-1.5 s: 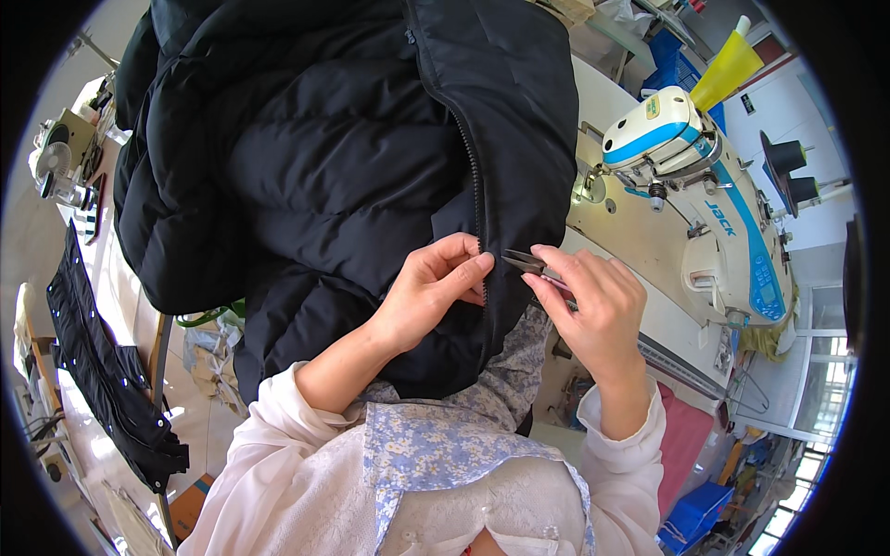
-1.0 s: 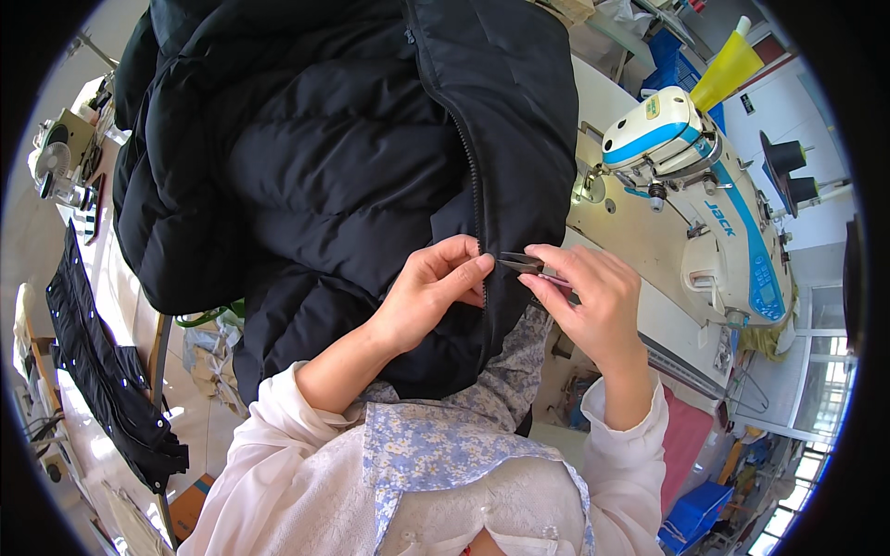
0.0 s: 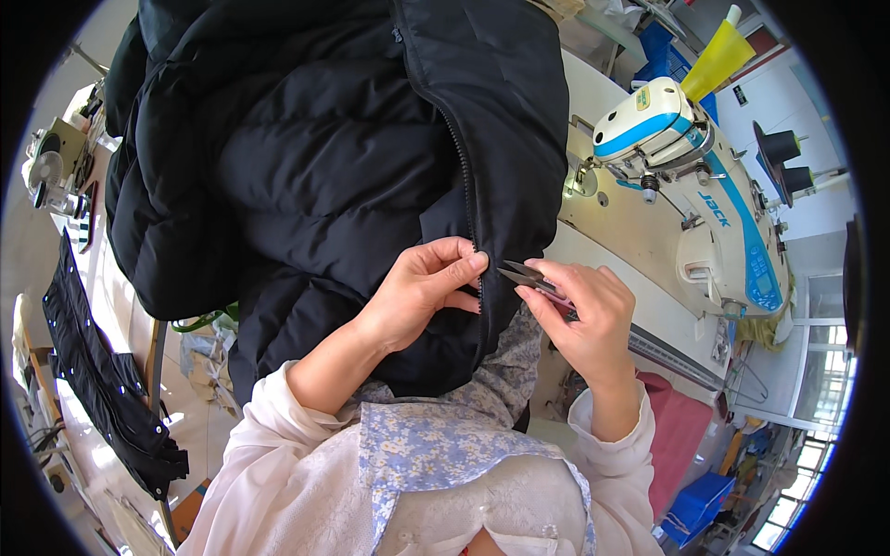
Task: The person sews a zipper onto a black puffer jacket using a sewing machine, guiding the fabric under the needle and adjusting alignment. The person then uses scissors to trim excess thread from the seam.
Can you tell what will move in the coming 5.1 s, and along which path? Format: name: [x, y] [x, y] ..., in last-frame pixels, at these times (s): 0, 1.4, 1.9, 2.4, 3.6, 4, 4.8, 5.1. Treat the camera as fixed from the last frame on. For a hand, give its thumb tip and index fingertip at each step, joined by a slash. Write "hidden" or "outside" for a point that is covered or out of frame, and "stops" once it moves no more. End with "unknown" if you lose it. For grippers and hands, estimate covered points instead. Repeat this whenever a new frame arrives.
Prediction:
thread snips: [538, 284] [542, 288] [540, 287] [534, 285] [547, 287] [544, 283] [556, 279] [544, 296]
right hand: [521, 289]/[533, 266] [518, 291]/[521, 273] [518, 291]/[520, 274] [514, 291]/[517, 274] [530, 284]/[526, 269] [523, 282]/[525, 270] [530, 284]/[537, 267] [525, 300]/[528, 283]

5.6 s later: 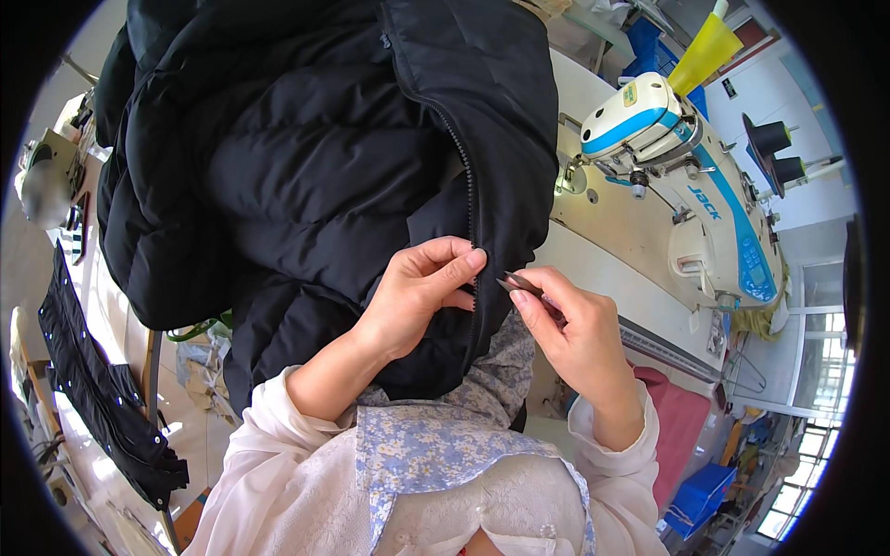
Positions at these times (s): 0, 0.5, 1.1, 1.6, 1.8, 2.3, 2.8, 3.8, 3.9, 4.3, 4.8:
thread snips: [534, 295] [526, 295] [535, 295] [532, 285] [514, 302] [586, 258] [559, 271] [538, 242] [537, 241] [536, 242] [548, 237]
left hand: [473, 254]/[481, 258] [480, 257]/[489, 265] [486, 257]/[488, 266] [490, 256]/[494, 267] [491, 257]/[496, 270] [476, 256]/[482, 253] [480, 254]/[481, 253] [473, 235]/[477, 229] [474, 235]/[478, 229] [474, 233]/[480, 235] [477, 236]/[480, 237]
right hand: [517, 296]/[516, 280] [502, 300]/[512, 286] [503, 314]/[512, 305] [488, 300]/[517, 273] [499, 288]/[523, 286] [542, 247]/[548, 245] [514, 253]/[526, 273] [513, 247]/[526, 222] [514, 247]/[527, 223] [511, 246]/[523, 222] [513, 239]/[526, 220]

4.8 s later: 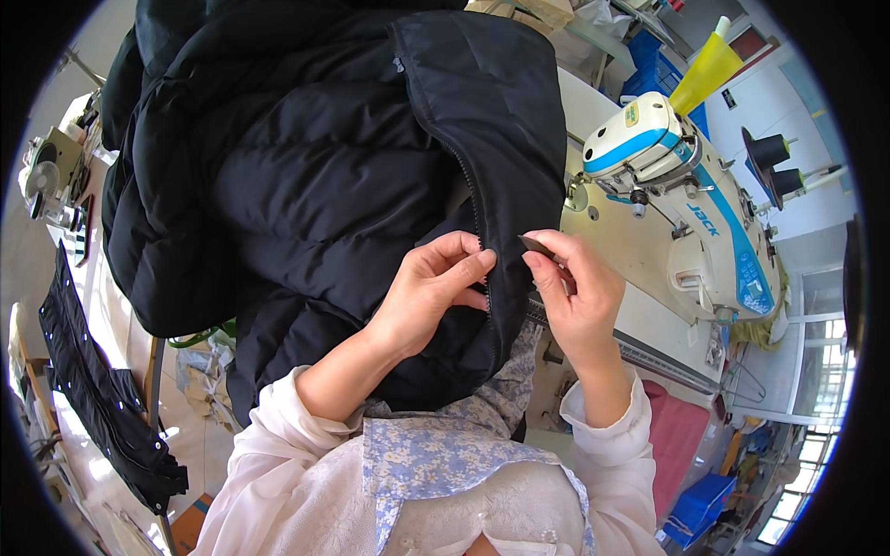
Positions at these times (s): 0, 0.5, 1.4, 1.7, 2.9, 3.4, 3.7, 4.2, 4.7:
thread snips: [551, 257] [541, 270] [542, 269] [539, 270] [537, 271] [540, 270] [592, 249] [530, 277] [624, 235]
right hand: [517, 258]/[530, 240] [518, 272]/[532, 250] [521, 273]/[536, 251] [521, 274]/[534, 251] [516, 272]/[532, 255] [512, 274]/[527, 253] [590, 244]/[570, 228] [510, 268]/[525, 263] [576, 218]/[598, 232]

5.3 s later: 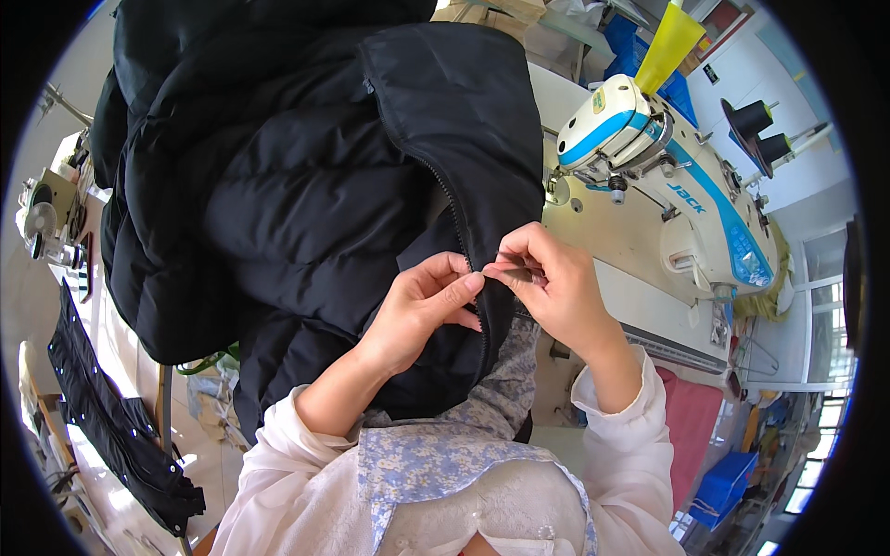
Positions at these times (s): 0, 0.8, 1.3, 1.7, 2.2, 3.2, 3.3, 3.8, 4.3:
thread snips: [527, 272] [569, 250] [529, 299] [527, 300] [517, 294] [525, 289] [500, 325] [567, 277] [535, 322]
left hand: [469, 273]/[474, 276] [452, 272]/[459, 274] [462, 282]/[468, 284] [465, 282]/[469, 282] [477, 282]/[482, 290] [486, 291]/[488, 290] [486, 293]/[488, 295] [477, 281]/[484, 281] [472, 279]/[482, 281]
right hand: [486, 272]/[507, 263] [541, 238]/[547, 237] [508, 306]/[518, 284] [508, 306]/[516, 286] [500, 305]/[504, 291] [510, 284]/[510, 280] [506, 283]/[506, 282] [537, 281]/[542, 264] [510, 328]/[518, 302]

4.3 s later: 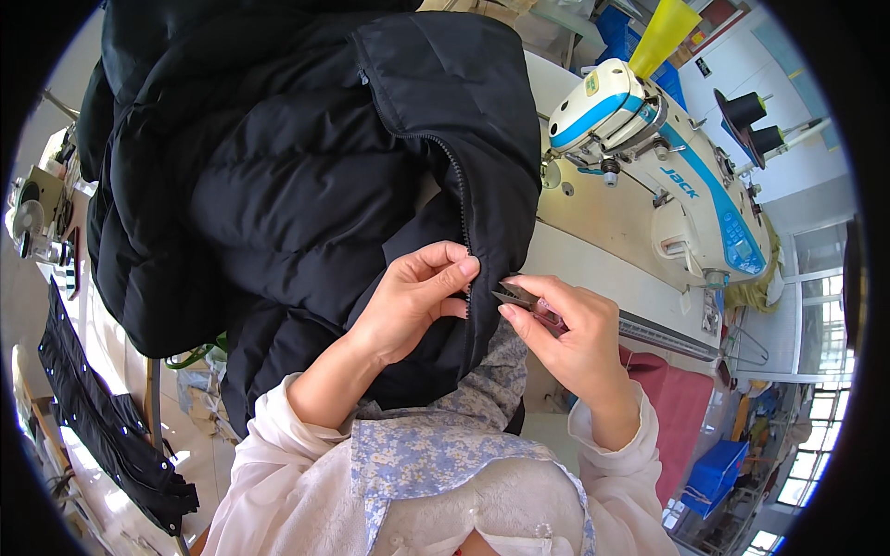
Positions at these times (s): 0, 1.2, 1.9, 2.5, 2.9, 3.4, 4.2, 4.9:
thread snips: [530, 304] [531, 305] [527, 303] [521, 286] [551, 294] [521, 311] [507, 309] [542, 287]
left hand: [465, 261]/[475, 263] [471, 263]/[478, 261] [474, 266]/[479, 263] [482, 270]/[485, 268] [473, 266]/[479, 265] [481, 274]/[483, 273] [476, 269]/[477, 267] [469, 268]/[474, 265]
right hand: [503, 311]/[512, 284] [509, 313]/[509, 283] [509, 308]/[511, 285] [501, 287]/[516, 273] [500, 299]/[523, 267] [507, 288]/[512, 290] [496, 251]/[516, 258] [512, 291]/[522, 264]

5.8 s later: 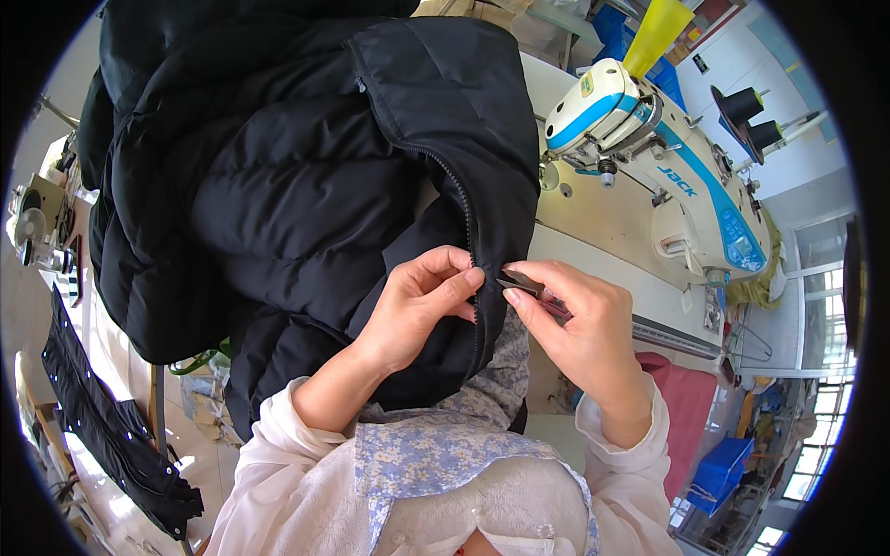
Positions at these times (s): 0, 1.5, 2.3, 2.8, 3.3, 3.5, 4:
thread snips: [537, 291] [560, 285] [555, 285] [553, 285] [552, 312] [550, 293] [537, 313]
right hand: [510, 295]/[515, 275] [514, 284]/[527, 246] [584, 216]/[597, 226] [509, 277]/[522, 291] [502, 286]/[517, 296] [515, 281]/[525, 274] [510, 315]/[514, 282]

